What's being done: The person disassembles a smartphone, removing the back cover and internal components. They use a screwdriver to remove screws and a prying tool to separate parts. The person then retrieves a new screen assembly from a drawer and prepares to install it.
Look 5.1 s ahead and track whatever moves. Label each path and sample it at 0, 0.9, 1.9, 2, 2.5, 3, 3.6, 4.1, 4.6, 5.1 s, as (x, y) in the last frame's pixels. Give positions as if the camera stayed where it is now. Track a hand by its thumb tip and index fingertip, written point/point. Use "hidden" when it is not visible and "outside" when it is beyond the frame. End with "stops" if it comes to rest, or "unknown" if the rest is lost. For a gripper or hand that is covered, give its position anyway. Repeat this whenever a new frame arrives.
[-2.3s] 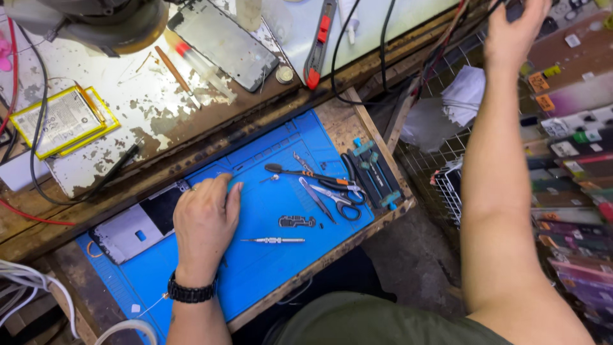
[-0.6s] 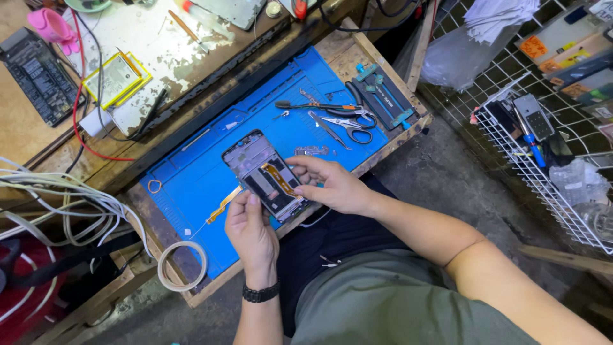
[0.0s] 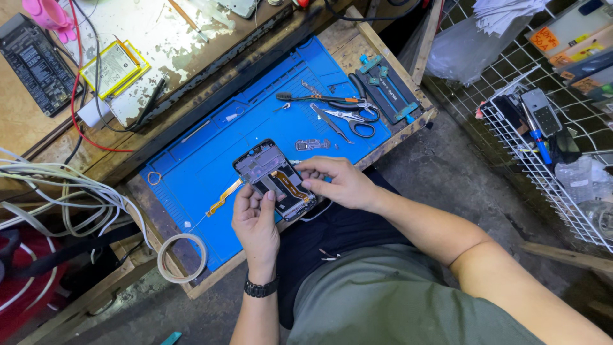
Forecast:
opened smartphone frame: (275, 179) (288, 194) (303, 205) (299, 207) (263, 220) (263, 216) (259, 220) (266, 198) (261, 191) (261, 191)
tiny phone camera module: (285, 106) (285, 106) (285, 106) (285, 106) (291, 103) (296, 100) (324, 147) (312, 163) (309, 180) (303, 180)
left hand: (270, 193)/(259, 177) (286, 210)/(274, 192) (297, 221)/(285, 201) (293, 222)/(281, 203) (260, 235)/(249, 218) (260, 230)/(249, 215) (246, 221)/(236, 206) (275, 208)/(266, 196) (304, 187)/(301, 179) (301, 188)/(299, 180)
right hand: (306, 184)/(296, 167) (300, 181)/(298, 173) (323, 194)/(318, 176) (325, 188)/(320, 176) (286, 109)/(288, 107) (298, 106)/(296, 98) (335, 136)/(331, 131) (317, 162)/(311, 158) (316, 176)/(309, 173) (318, 175)/(307, 172)

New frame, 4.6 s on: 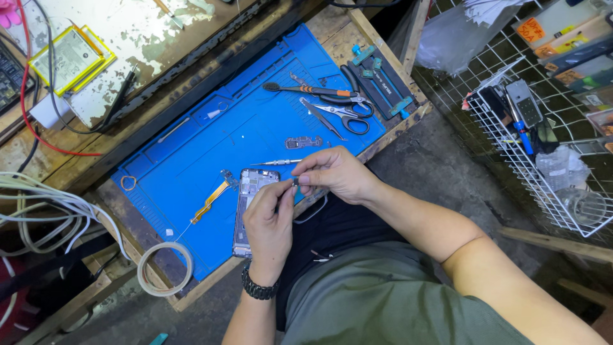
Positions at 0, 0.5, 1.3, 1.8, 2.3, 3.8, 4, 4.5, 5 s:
opened smartphone frame: (251, 206) (251, 206) (251, 206) (251, 206) (251, 206) (251, 131) (264, 128) (254, 133) (254, 133)
orange flex cable with small circuit board: (213, 197) (213, 197) (213, 197) (213, 197) (213, 197) hidden hidden (215, 191) (181, 193)
small dark phone speaker bracket: (304, 143) (304, 143) (304, 143) (304, 143) (304, 143) (298, 157) (297, 165) (310, 131) (309, 133)
tiny phone camera module: (296, 180) (289, 180) (275, 192) (285, 180) hidden hidden hidden hidden hidden
left hand: (292, 189)/(289, 181) (288, 189)/(285, 181) (273, 197)/(270, 189) (283, 189)/(278, 181) (277, 186)/(280, 181) (253, 165)/(227, 128) (263, 155)/(240, 112) (210, 204)/(198, 192) (178, 213)/(173, 213)
right hand: (304, 176)/(296, 172) (306, 175)/(294, 172) (333, 78)/(330, 70) (304, 184)/(298, 173) (304, 178)/(297, 175) (305, 157)/(303, 153) (307, 164)/(301, 157) (326, 134)/(320, 127) (320, 140)/(317, 131)

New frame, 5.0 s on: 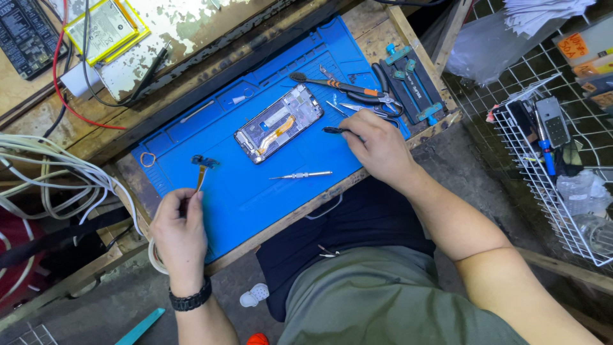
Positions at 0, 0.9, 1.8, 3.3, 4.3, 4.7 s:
opened smartphone frame: (279, 124) (279, 124) (272, 126) (239, 166) (249, 165) (249, 165)
orange flex cable with small circuit board: (201, 177) (281, 168) (368, 145) (296, 144) (258, 143) (254, 160)
left hand: (197, 196)/(192, 196) (279, 183)/(269, 174) (258, 161)/(227, 125) (262, 161)/(255, 137) (250, 156)/(247, 137) (252, 170)/(247, 158)
right hand: (345, 137)/(342, 128) (292, 156)/(286, 156) (379, 125)/(386, 116) (305, 137)/(304, 126) (287, 148)/(283, 133) (278, 162)/(273, 147)

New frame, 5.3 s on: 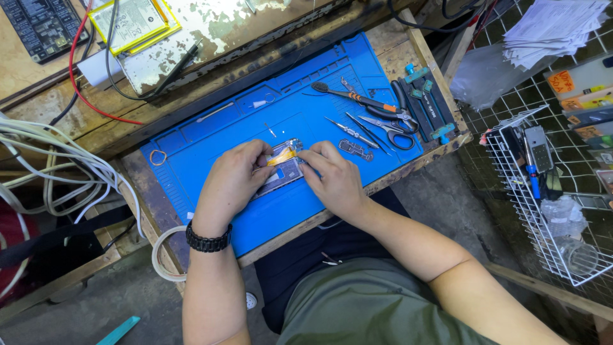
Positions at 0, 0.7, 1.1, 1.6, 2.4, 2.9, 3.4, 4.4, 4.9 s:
orange flex cable with small circuit board: (281, 157) (282, 157) (287, 152) (287, 150) (277, 160) (279, 158) (277, 160) (300, 93) (296, 120)
left hand: (275, 171)/(269, 155) (277, 170)/(272, 154) (275, 162)/(273, 151) (273, 157)/(271, 145) (261, 170)/(262, 164) (264, 169)/(265, 162) (267, 170)/(268, 160) (287, 193)/(272, 139) (277, 177)/(268, 146)
right hand: (300, 167)/(300, 153) (307, 160)/(304, 143) (311, 161)/(303, 132) (309, 155)/(303, 136) (312, 164)/(301, 155) (309, 163)/(302, 150) (312, 162)/(302, 147) (332, 72)/(324, 58) (316, 83)/(316, 79)

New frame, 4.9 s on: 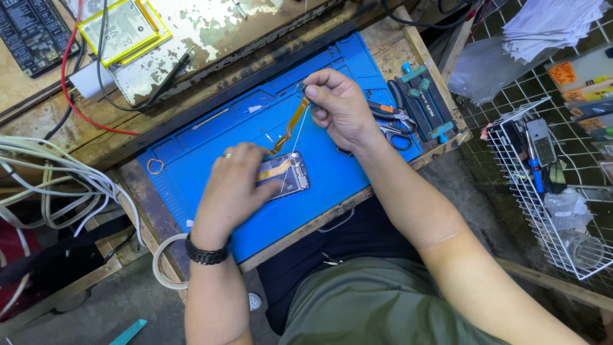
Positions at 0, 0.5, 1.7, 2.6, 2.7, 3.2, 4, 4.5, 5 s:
orange flex cable with small circuit board: (291, 125) (264, 143) (229, 141) (224, 131) stops
tiny black and silver phone component: hidden hidden hidden (369, 95) (369, 95) (369, 95) (371, 102) (373, 107) (370, 74)
left hand: (274, 182)/(263, 151) (277, 147)/(272, 129) (231, 146)/(228, 135) (238, 149)/(232, 140) (239, 149)/(232, 140) (243, 152)/(234, 142) (247, 153)/(238, 143) (248, 154)/(241, 144) (239, 154)/(232, 144)
right hand: (310, 88)/(309, 83) (281, 124)/(276, 116) (272, 148)/(267, 143) (381, 80)/(382, 79) (381, 86)/(378, 85) (377, 88)/(374, 81) (377, 99)/(369, 82) (374, 105)/(372, 87) (376, 71)/(372, 65)

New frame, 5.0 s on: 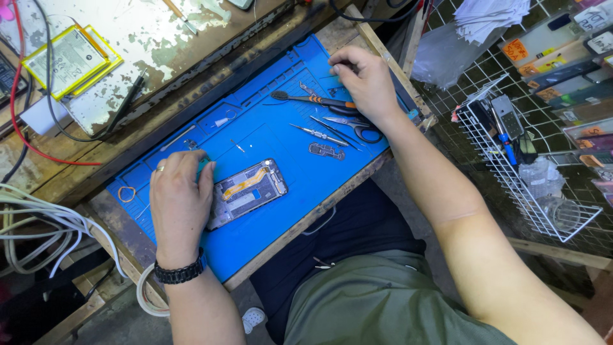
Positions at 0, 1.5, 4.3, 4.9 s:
orange flex cable with small circuit board: (193, 147) (213, 156) hidden (231, 145)
right hand: (338, 67)/(333, 61) (280, 200)/(253, 159) (509, 152)/(517, 149) (479, 130)/(481, 124)

